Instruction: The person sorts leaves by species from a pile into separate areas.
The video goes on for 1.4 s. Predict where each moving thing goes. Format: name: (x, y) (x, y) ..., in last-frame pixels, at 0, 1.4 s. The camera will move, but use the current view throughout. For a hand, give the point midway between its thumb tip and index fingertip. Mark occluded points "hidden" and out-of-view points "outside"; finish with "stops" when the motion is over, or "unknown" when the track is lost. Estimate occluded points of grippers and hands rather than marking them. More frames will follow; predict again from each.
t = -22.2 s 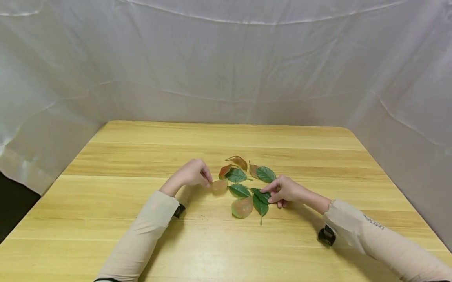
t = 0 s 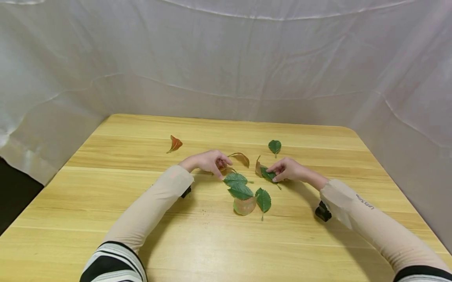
reddish-brown leaf: (225, 170) (227, 157)
left hand: (229, 171) (223, 150)

